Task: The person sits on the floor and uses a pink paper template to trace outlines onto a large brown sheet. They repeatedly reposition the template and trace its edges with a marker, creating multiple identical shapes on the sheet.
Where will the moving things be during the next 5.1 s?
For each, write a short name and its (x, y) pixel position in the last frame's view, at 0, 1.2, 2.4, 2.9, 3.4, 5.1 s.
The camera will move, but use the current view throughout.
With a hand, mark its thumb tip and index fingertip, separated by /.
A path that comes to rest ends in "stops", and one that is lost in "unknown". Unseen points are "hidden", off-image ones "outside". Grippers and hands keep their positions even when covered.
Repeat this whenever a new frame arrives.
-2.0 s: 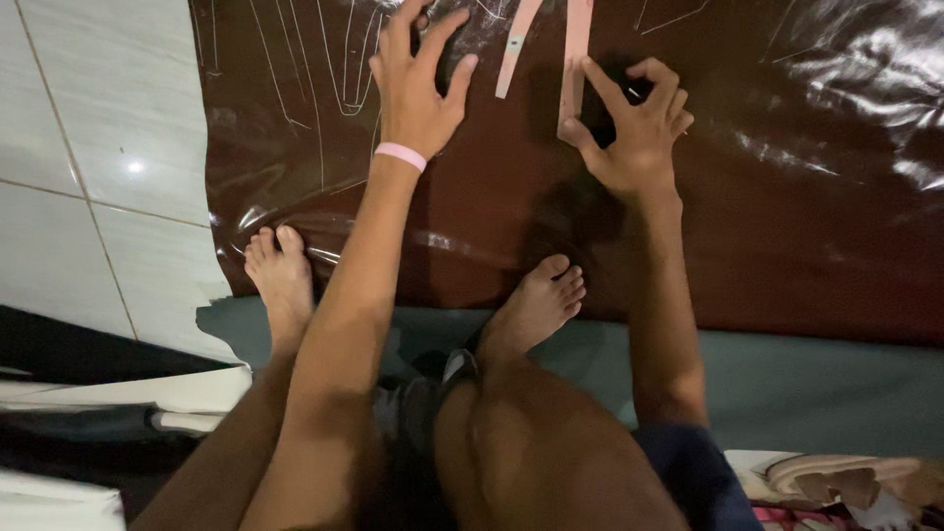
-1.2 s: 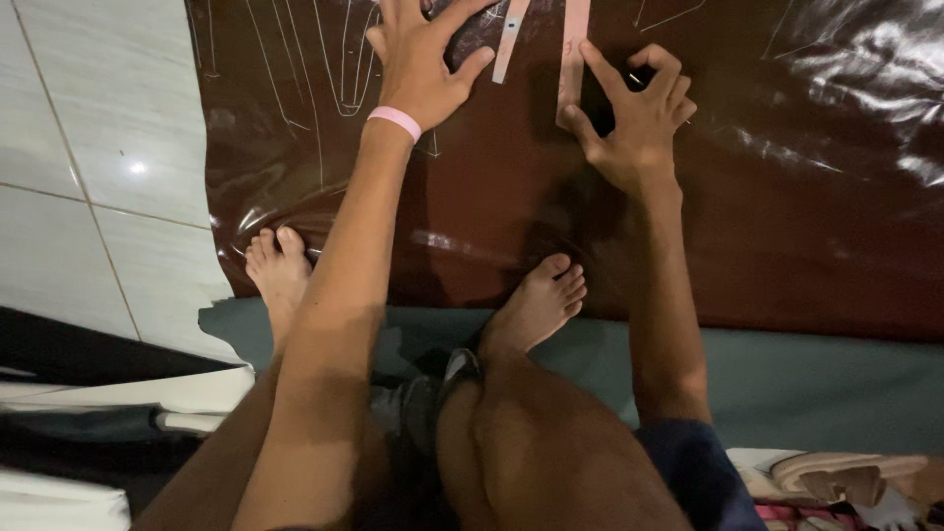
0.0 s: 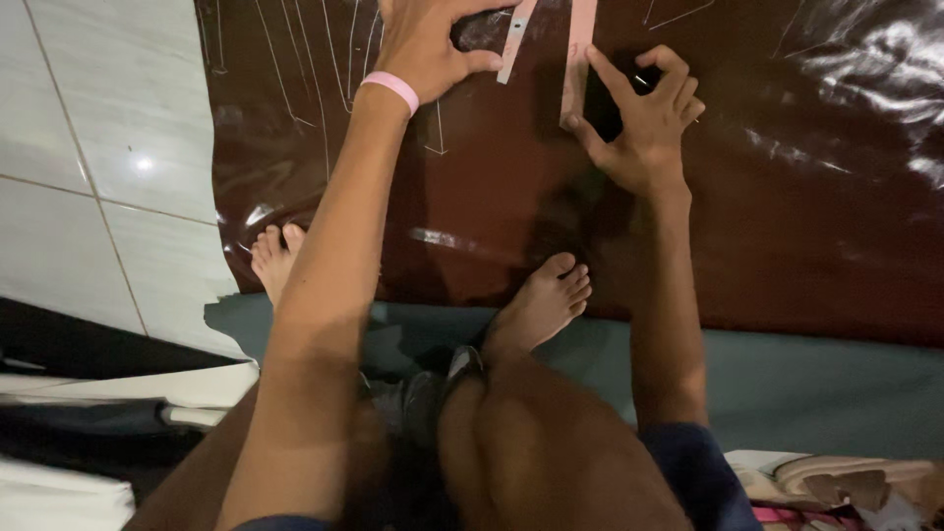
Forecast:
pink forked paper template: (580, 18) (538, 0) (561, 6) (569, 4) (576, 46) (565, 38)
thin silver marking pen: (643, 81) hidden hidden hidden (508, 134) (520, 89)
left hand: (499, 66)/(503, 2) (511, 60)/(561, 1) (538, 94)/(592, 62) (545, 87)/(563, 82) (513, 54)/(561, 9) (497, 61)/(533, 22)
right hand: (579, 126)/(596, 65) (662, 23)/outside unknown

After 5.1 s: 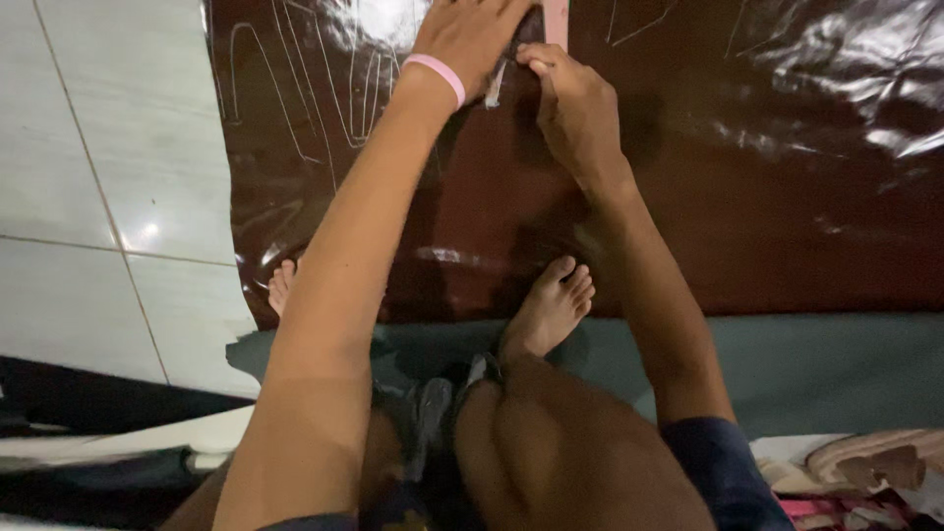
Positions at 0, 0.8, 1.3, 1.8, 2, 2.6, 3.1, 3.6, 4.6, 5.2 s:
pink forked paper template: (555, 18) (504, 154) (521, 160) (519, 153) (518, 151) (513, 145) (510, 145) (510, 122) (522, 100) (525, 146)
thin silver marking pen: (516, 60) (612, 130) (659, 163) (662, 148) (661, 148) (660, 145) (656, 146) hidden hidden (565, 38)
left hand: (491, 45)/(523, 4) (507, 123)/(465, 91) (501, 176)/(495, 96) (506, 194)/(500, 82) (504, 196)/(498, 77) (497, 201)/(495, 78) (496, 199)/(492, 72) (523, 177)/(540, 135) (532, 142)/(539, 112) (503, 173)/(510, 120)
right hand: (537, 64)/(525, 57) (595, 165)/(606, 140) (543, 185)/(576, 117) (548, 182)/(574, 101) (547, 180)/(574, 96) (545, 175)/(571, 90) (543, 176)/(568, 91) (544, 101)/(522, 88) (555, 13)/(540, 12) (585, 65)/(568, 50)

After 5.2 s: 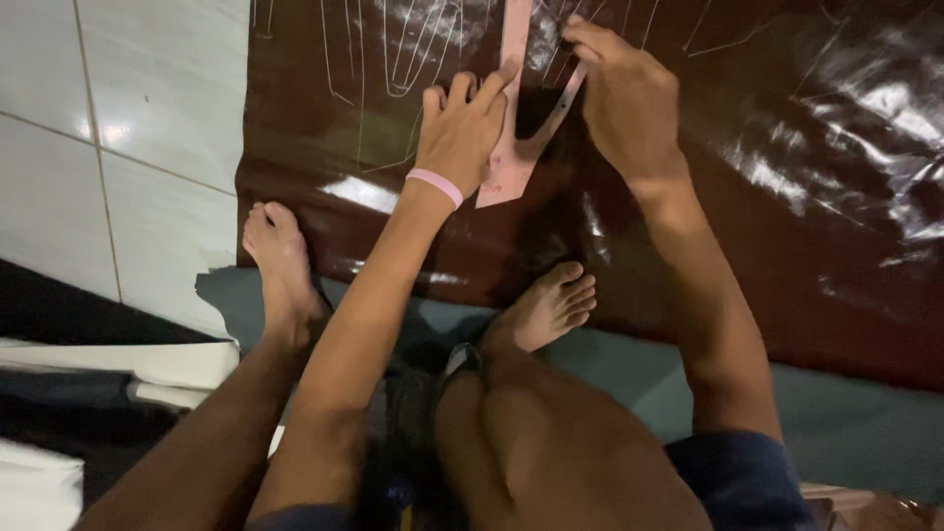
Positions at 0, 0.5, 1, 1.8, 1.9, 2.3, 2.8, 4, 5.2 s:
pink forked paper template: (510, 136) (516, 139) (519, 134) (521, 135) (523, 135) (525, 131) (526, 130) (694, 47) (689, 37)
thin silver marking pen: (566, 25) (588, 60) (588, 52) (504, 206) (541, 190) (579, 95) (598, 91) (780, 187) (784, 181)
left hand: (484, 162)/(497, 105) (492, 131)/(541, 81) (491, 113)/(563, 69) (496, 117)/(561, 70) (497, 117)/(563, 69) (491, 131)/(563, 65) (492, 138)/(563, 71) (607, 124)/(648, 37) (569, 19)/outside
right hand: (585, 60)/(568, 41) (607, 82)/(596, 78) (617, 71)/(605, 66) (546, 226)/(526, 218) (571, 212)/(555, 202) (603, 120)/(593, 107) (630, 113)/(619, 99) (646, 197)/(692, 129) (652, 184)/(692, 129)

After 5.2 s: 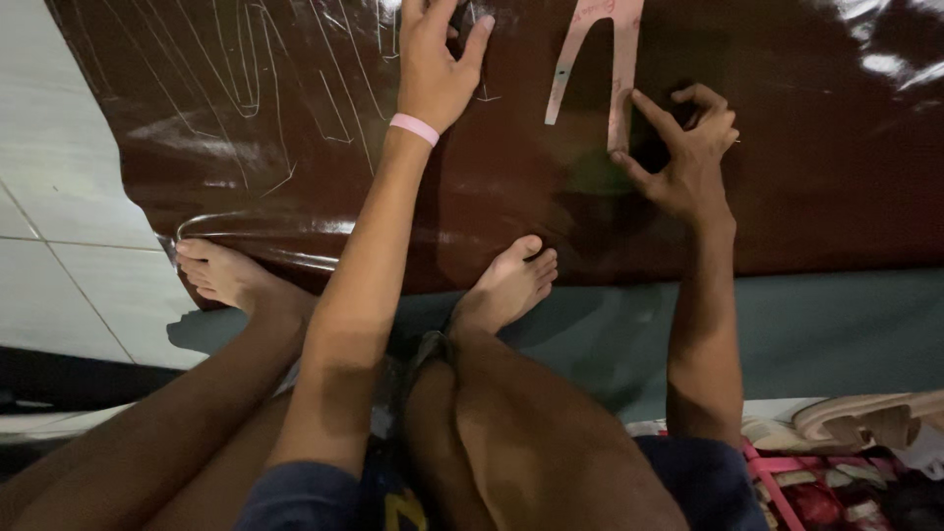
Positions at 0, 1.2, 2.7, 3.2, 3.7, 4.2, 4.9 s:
pink forked paper template: (612, 18) (610, 13) (574, 20) (577, 19) (621, 26) (638, 42) (614, 18)
thin silver marking pen: (736, 140) (734, 137) (518, 113) (541, 126) (563, 138) (585, 151) (609, 156)
left hand: (488, 25)/outside (546, 107)/(561, 34) (533, 121)/(598, 70) (528, 100)/(604, 30) (595, 100)/(622, 78) (603, 88)/(622, 82) (553, 85)/(613, 44)
right hand: (608, 166)/(636, 106) (608, 159)/(635, 99) (535, 116)/(518, 104) unknown

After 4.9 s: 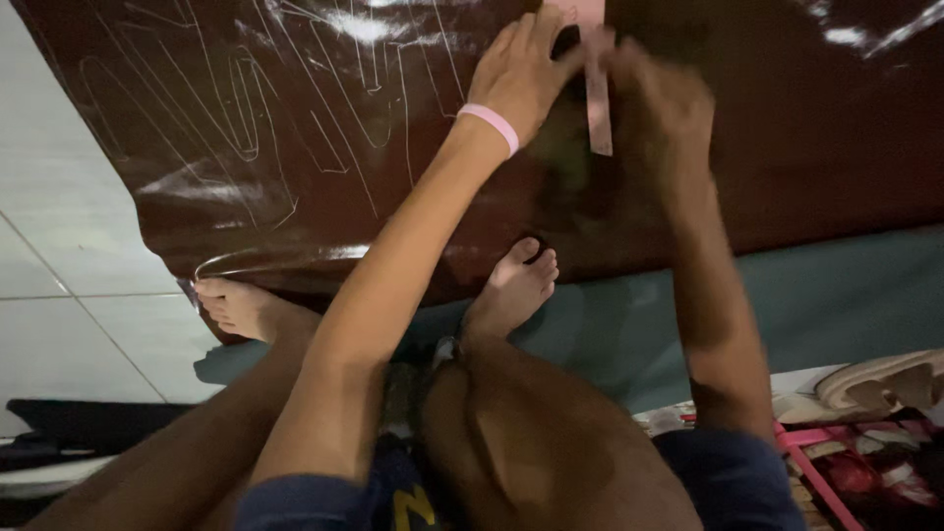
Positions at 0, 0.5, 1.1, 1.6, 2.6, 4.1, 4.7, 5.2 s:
pink forked paper template: (581, 21) (578, 18) (582, 23) (491, 33) (498, 143) (498, 134) (495, 139) (490, 146)
thin silver marking pen: (589, 155) (606, 156) (552, 90) (638, 106) (648, 137) (649, 126) hidden hidden
left hand: (529, 91)/(583, 46) (545, 91)/(587, 72) (521, 101)/outside (492, 37)/(473, 24) (496, 204)/(467, 76) (500, 196)/(460, 68) (501, 208)/(510, 171) (485, 215)/(534, 164)
right hand: (626, 81)/(611, 57) (638, 173)/(621, 152) (592, 114)/(571, 86) (682, 127)/(659, 142) (525, 179)/(556, 89) (523, 169)/(555, 75) (504, 202)/(478, 199) (488, 120)/(466, 119)

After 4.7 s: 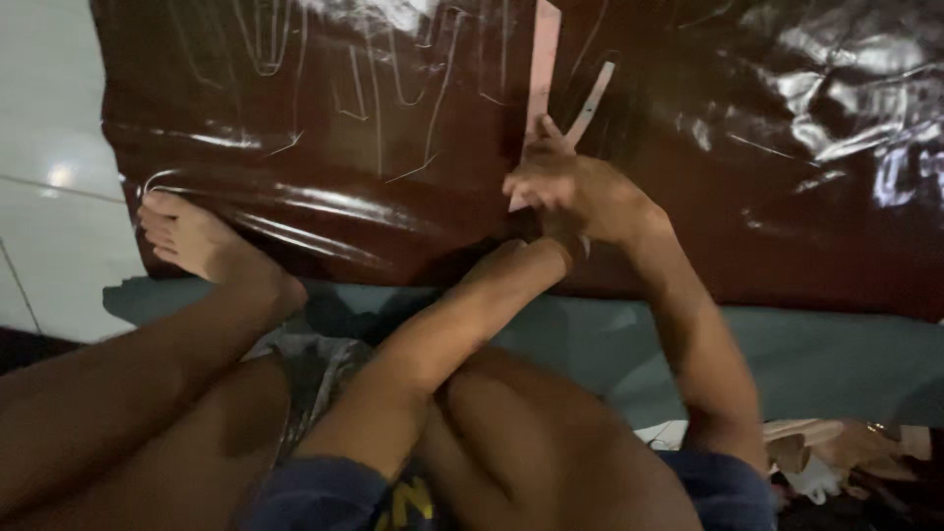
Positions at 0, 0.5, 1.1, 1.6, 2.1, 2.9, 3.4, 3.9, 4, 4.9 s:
pink forked paper template: (543, 130) (542, 134) (559, 141) (553, 131) (560, 135) (564, 144) (565, 142) (562, 157) (562, 171) (622, 91)
thin silver marking pen: hidden hidden (586, 35) (614, 57) (613, 107) (612, 174) (624, 118) (654, 182) (644, 283) hidden
left hand: (533, 200)/(548, 165) (522, 203)/(578, 163) (546, 161)/(554, 124) (534, 152)/(589, 100) (550, 157)/(604, 95) (534, 162)/(616, 90) (531, 172)/(612, 90) (535, 183)/(609, 144) (528, 199)/(586, 166) (593, 71)/(571, 27)
right hand: (553, 193)/(528, 184) (571, 106)/(547, 99) (616, 81)/(601, 68) (650, 77)/(634, 61) (631, 148)/(625, 119) (639, 200)/(624, 177) (648, 137)/(642, 124) (679, 220)/(667, 203) (674, 316)/(663, 299) (678, 238)/(695, 217)

